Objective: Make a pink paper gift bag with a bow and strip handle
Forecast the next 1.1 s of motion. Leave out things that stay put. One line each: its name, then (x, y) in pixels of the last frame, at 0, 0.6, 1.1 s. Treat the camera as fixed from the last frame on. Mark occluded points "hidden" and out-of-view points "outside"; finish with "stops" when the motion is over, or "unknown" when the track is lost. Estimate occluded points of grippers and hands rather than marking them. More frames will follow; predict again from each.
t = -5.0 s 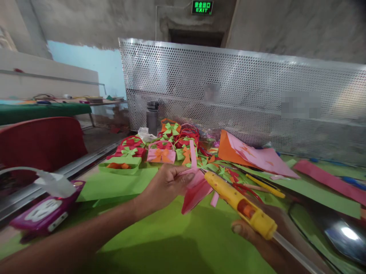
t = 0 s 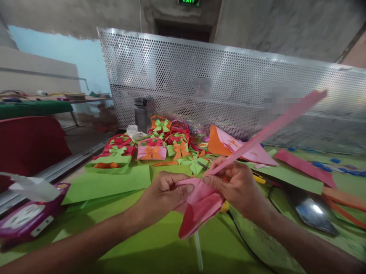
long pink paper strip: (263, 135) (283, 177) (276, 216)

